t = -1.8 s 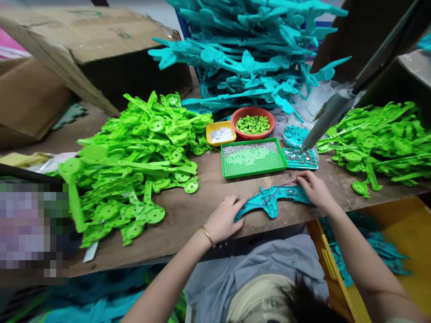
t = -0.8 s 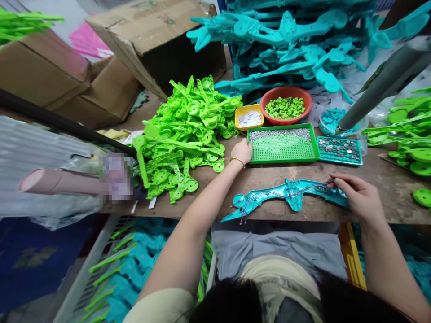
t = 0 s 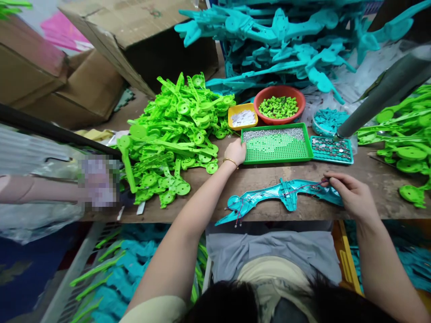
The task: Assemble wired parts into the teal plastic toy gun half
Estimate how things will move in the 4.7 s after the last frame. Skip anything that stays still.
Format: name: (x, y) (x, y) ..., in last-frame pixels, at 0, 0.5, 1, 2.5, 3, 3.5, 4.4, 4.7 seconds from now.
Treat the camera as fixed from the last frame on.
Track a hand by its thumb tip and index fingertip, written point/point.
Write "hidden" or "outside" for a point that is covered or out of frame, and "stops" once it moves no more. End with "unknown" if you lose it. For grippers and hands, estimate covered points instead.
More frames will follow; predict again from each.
teal plastic toy gun half: (288, 193) (288, 193) (288, 193) (288, 193) (288, 193) (288, 193) (297, 189) (288, 191)
green perforated screw tray: (276, 144) (270, 149) (268, 150) (287, 140) (278, 136) (279, 146) (272, 145) (272, 145)
thin red and black LED wires: (303, 185) (293, 187) (293, 187) (293, 187) (293, 187) (293, 187) (254, 199) (261, 197)
left hand: (244, 142)/(244, 145) (235, 148)/(231, 141) (233, 147)/(231, 140) (247, 176)/(246, 174) (250, 160)/(253, 158) (238, 158)/(238, 159) (228, 221)/(227, 211) (226, 222)/(228, 216)
right hand: (329, 180)/(324, 175) (305, 157)/(307, 153) (306, 157)/(307, 156) (317, 171)/(317, 167) (302, 158)/(305, 156) (299, 164)/(304, 163) (261, 199)/(254, 191) (249, 197)/(244, 196)

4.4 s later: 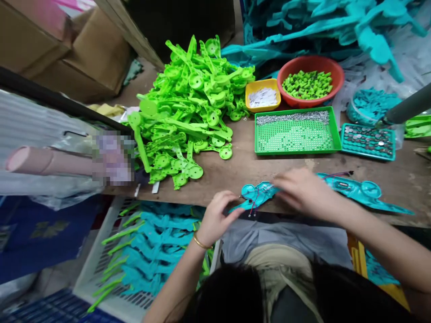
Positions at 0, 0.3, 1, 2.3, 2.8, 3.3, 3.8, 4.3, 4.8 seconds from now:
teal plastic toy gun half: (319, 184) (309, 185) (294, 182) stops
thin red and black LED wires: (269, 189) (279, 189) (340, 182) (302, 183) (322, 183) (329, 185) (326, 174) (298, 183) (302, 182)
left hand: (242, 209)/(240, 199) (239, 210)/(241, 204) (260, 188)/(262, 184) (299, 188)/(302, 177) (263, 140)/(255, 127) (328, 141)/(327, 139) (320, 155)/(327, 152) (297, 187)/(294, 193) (287, 184)/(288, 182)
right hand: (279, 191)/(272, 182) (267, 189)/(262, 187) (391, 158)/(397, 159) (295, 182)/(295, 190) (337, 175)/(330, 173) (364, 176)/(354, 176) (340, 171)/(331, 168) (298, 184)/(294, 185) (316, 182)/(316, 185)

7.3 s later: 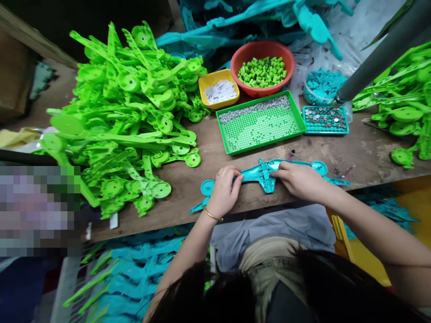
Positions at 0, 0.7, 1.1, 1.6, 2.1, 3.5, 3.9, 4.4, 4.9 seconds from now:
teal plastic toy gun half: (265, 174) (266, 177) (266, 177) (270, 175) (284, 172) stops
green plastic arm with round hub: hidden hidden hidden hidden hidden (61, 187) (124, 214) (184, 205) (202, 185)
thin red and black LED wires: (264, 170) (265, 171) (266, 171) (270, 172) (260, 177) (249, 167) stops
left hand: (242, 176)/(241, 180) (243, 175)/(242, 178) (242, 174)/(241, 177) (196, 170)/(197, 173) (153, 196)/(154, 198) (71, 183)/(64, 188) (144, 202)/(142, 201) (193, 212)/(195, 199) (238, 195)/(234, 181)
right hand: (280, 177)/(271, 175) (279, 181)/(277, 183) (279, 182)/(276, 184) (298, 187)/(314, 157) (317, 186)/(320, 152) (249, 172)/(248, 169) (248, 172)/(247, 170) (248, 172)/(247, 170) (253, 171)/(251, 169)

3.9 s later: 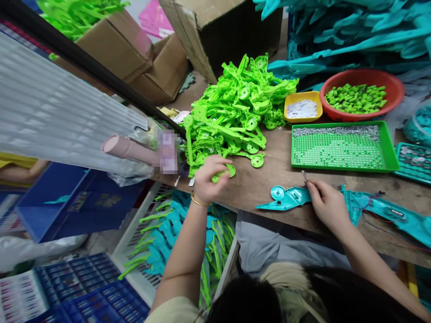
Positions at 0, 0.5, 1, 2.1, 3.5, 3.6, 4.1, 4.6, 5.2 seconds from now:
green plastic arm with round hub: (217, 176) (247, 189) (264, 180) (267, 185) (264, 190) (264, 189) (264, 188) (267, 190) (269, 194)
thin red and black LED wires: (307, 180) (307, 180) (311, 180) (322, 181) (266, 191) stops
left hand: (229, 174)/(228, 173) (250, 197)/(257, 188) (293, 202)/(293, 188) (292, 215)/(299, 194) (255, 182)/(256, 182) (254, 182)/(256, 182) (257, 187)/(258, 181) (259, 187)/(265, 183) (261, 188)/(267, 185)
right hand: (308, 185)/(304, 183) (309, 185)/(305, 182) (314, 186)/(310, 184) (324, 186)/(320, 184) (270, 200)/(272, 197) (270, 201)/(270, 199) (262, 198)/(264, 197) (272, 195)/(268, 192) (266, 189)/(267, 192)

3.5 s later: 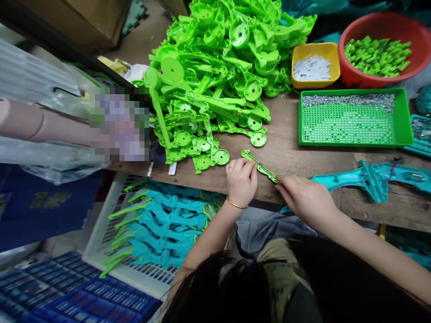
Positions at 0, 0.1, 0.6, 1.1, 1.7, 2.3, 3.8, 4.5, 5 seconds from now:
green plastic arm with round hub: (268, 174) (268, 173) (268, 173) (272, 175) (275, 179) (274, 177) (273, 180) stops
thin red and black LED wires: (271, 175) (271, 174) (269, 174) (276, 176) (273, 174) (277, 177) (280, 179) (293, 185) (294, 184)
left hand: (256, 166)/(257, 165) (256, 166)/(257, 165) (259, 171)/(258, 164) (264, 171)/(269, 166) (265, 172)/(271, 168) (268, 171)/(270, 168) (268, 172)/(265, 172) (281, 194)/(290, 189) (282, 194)/(290, 191)
right hand: (279, 186)/(278, 182) (278, 187)/(276, 183) (269, 184)/(268, 182) (282, 181)/(274, 177) (275, 174)/(274, 177) (282, 180)/(282, 181) (286, 185)/(284, 180) (302, 187)/(301, 187) (306, 182)/(309, 184)

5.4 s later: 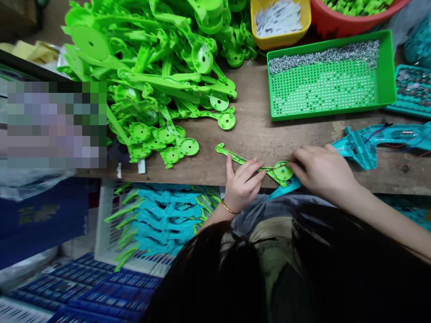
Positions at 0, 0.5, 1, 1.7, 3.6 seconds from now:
green plastic arm with round hub: (252, 166) (250, 162) (254, 161) (253, 159) (257, 154)
thin red and black LED wires: (283, 165) (298, 160) (310, 155) (328, 148) (327, 145)
left hand: (260, 178)/(268, 174) (291, 182)/(288, 170) (308, 183)/(301, 163) (305, 181)/(302, 164) (221, 156)/(217, 146)
right hand: (292, 163)/(297, 165) (300, 163)/(303, 164) (310, 156)/(311, 157) (332, 146)/(330, 148) unknown

